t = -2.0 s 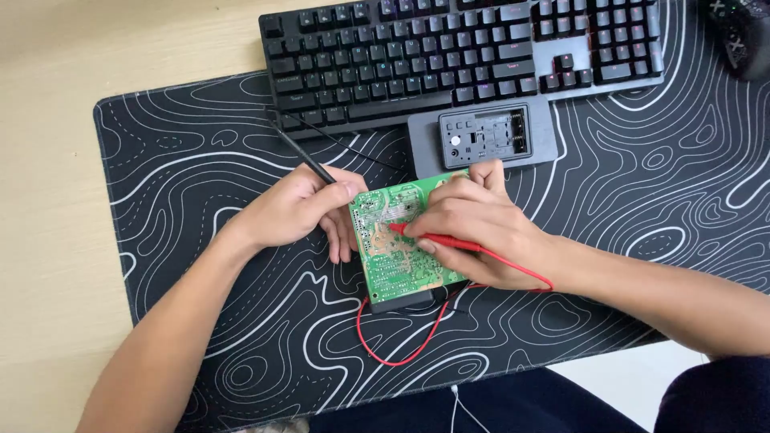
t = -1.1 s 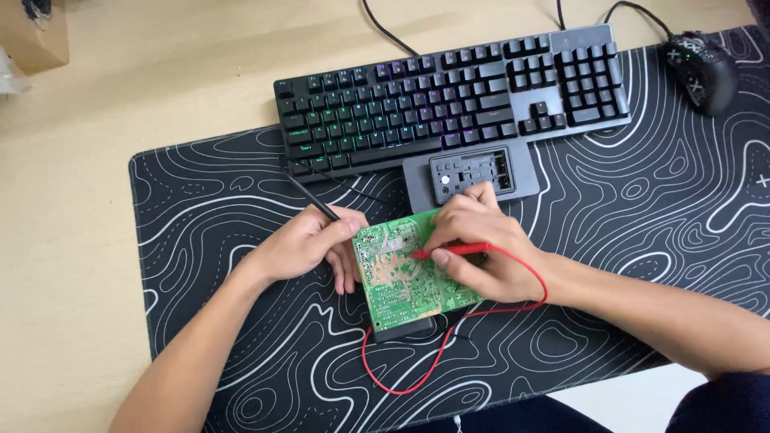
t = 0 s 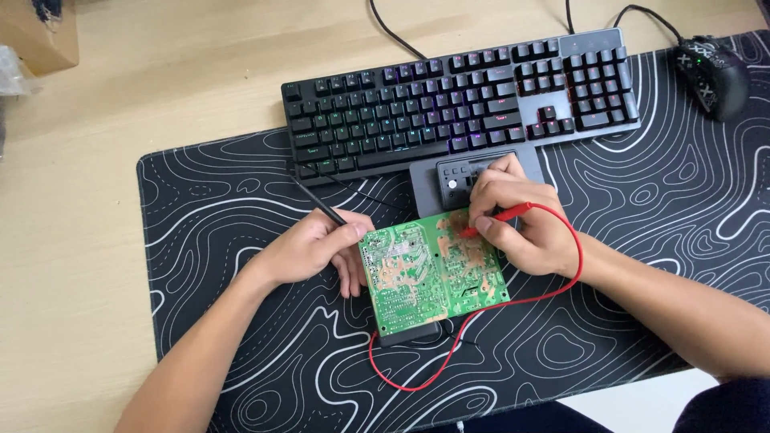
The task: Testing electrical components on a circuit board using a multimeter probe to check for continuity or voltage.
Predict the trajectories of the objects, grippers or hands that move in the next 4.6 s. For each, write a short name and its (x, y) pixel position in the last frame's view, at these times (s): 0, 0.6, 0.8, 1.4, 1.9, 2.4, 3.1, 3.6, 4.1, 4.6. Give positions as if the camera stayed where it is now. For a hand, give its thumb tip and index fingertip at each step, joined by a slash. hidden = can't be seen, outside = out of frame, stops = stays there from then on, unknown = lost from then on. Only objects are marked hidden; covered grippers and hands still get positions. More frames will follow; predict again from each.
red multimeter probe: (497, 219) (505, 237) (506, 242) (503, 259) (504, 268) (498, 277) (467, 286) (450, 304) (441, 285) (448, 258)
right hand: (476, 214)/(469, 228) (479, 236)/(481, 252) (479, 245)/(481, 262) (474, 265)/(483, 285) (477, 273)/(485, 292) (471, 283)/(476, 298) (444, 290)/(437, 300) (428, 306)/(420, 312) (420, 290)/(407, 290) (429, 260)/(414, 257)

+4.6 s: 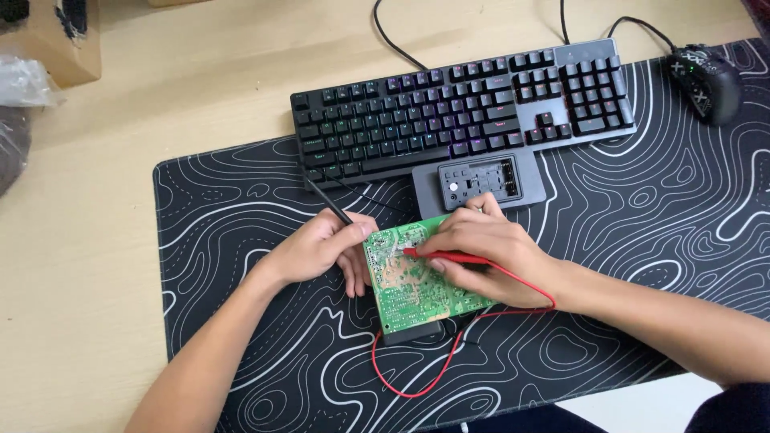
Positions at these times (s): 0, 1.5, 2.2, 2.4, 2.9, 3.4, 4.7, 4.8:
red multimeter probe: (449, 256) (511, 241) (511, 268) (510, 279) (507, 296) (494, 296) (471, 306) (467, 308)
right hand: (430, 257)/(416, 255) (483, 231)/(489, 242) (486, 256)/(497, 268) (486, 269)/(493, 282) (486, 285)/(490, 300) (467, 292)/(471, 306) (447, 308)/(433, 316) (442, 310)/(427, 316)

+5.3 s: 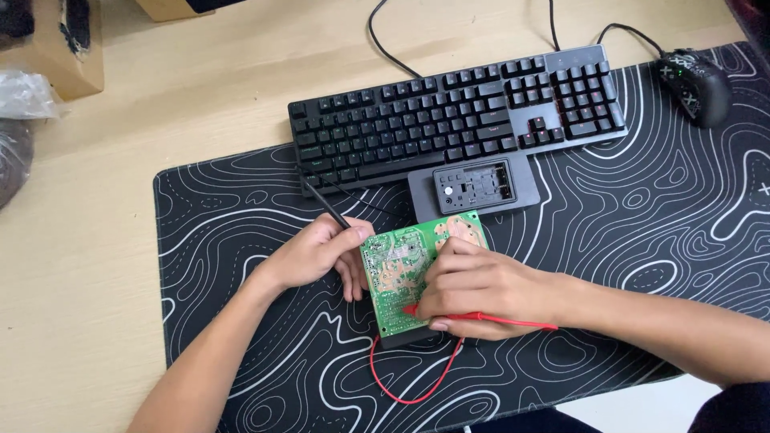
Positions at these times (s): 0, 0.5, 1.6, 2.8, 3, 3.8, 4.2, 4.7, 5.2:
red multimeter probe: (455, 314) (448, 310) (439, 275) (469, 232) (479, 219) (499, 208) (505, 214) (505, 225) (504, 245)
right hand: (431, 322)/(417, 326) (424, 317)/(408, 319) (423, 278)/(405, 276) (448, 233)/(440, 242) (457, 216)/(452, 230) (480, 205)/(473, 223) (480, 215)/(477, 233) (477, 226)/(482, 245) (473, 244)/(483, 266)

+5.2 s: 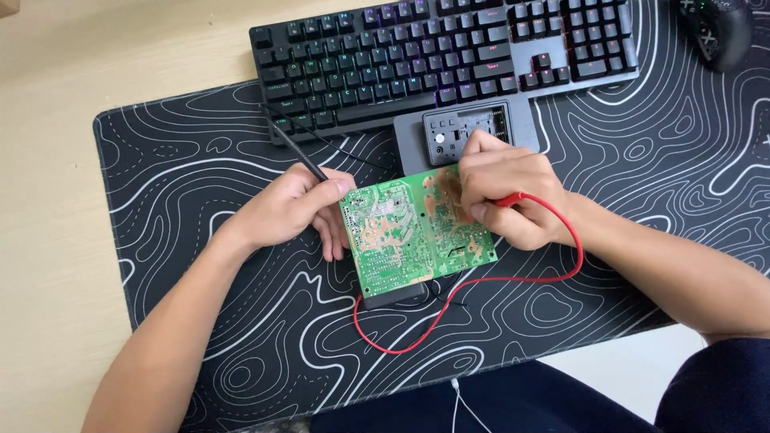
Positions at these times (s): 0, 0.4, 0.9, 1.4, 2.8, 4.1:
red multimeter probe: (503, 202) (495, 219) (482, 228) (475, 206) (496, 157) (496, 211)
right hand: (468, 201)/(478, 224) (458, 218)/(466, 243) (450, 225)/(451, 249) (451, 198)/(444, 219) (475, 151)/(468, 174) (464, 207)/(469, 233)

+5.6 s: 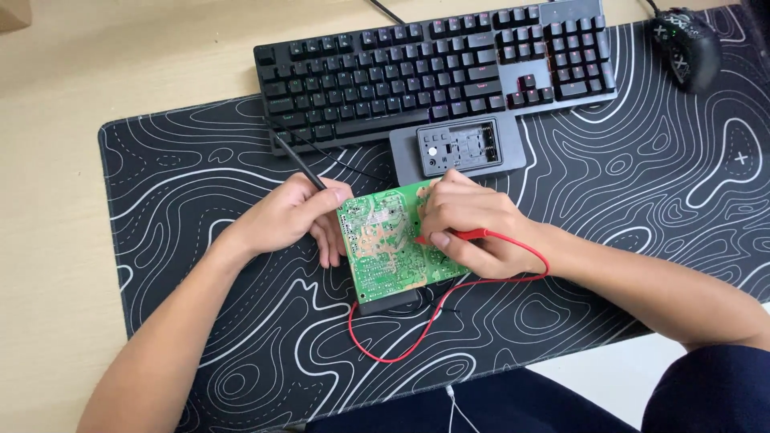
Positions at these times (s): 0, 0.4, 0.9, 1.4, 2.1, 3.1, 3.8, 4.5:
red multimeter probe: (458, 236) (442, 250) (431, 239) (449, 205) (474, 178) (492, 174) (490, 200) (480, 219)
right hand: (432, 230)/(423, 247) (417, 251)/(405, 258) (411, 238)/(397, 242) (426, 198)/(416, 211) (455, 167)/(444, 187) (468, 172)/(462, 191) (460, 200)/(466, 222) (449, 213)/(455, 238)

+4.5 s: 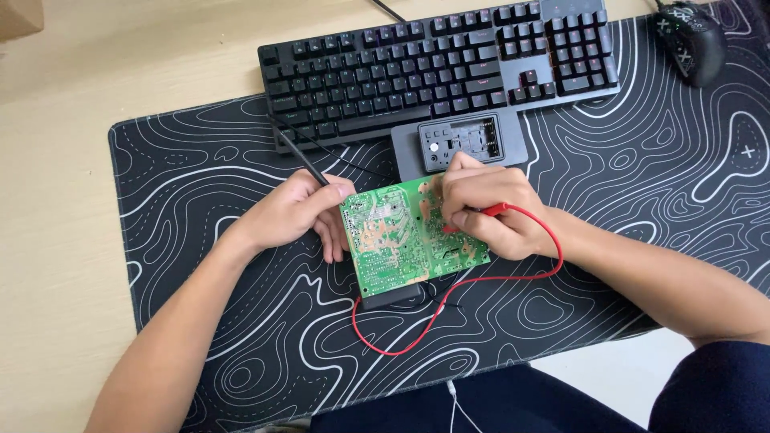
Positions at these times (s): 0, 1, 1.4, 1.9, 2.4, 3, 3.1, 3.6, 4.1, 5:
red multimeter probe: (481, 214) (445, 235) (437, 235) (427, 213) (436, 205) (448, 197) (448, 197) (439, 204) (464, 179) (480, 165)
right hand: (450, 208)/(457, 233) (421, 236)/(409, 246) (414, 241)/(401, 245) (410, 216)/(396, 214) (417, 204)/(405, 205) (429, 189)/(415, 199) (428, 189)/(415, 198) (420, 200)/(407, 207) (444, 171)/(433, 189) (465, 152)/(453, 173)

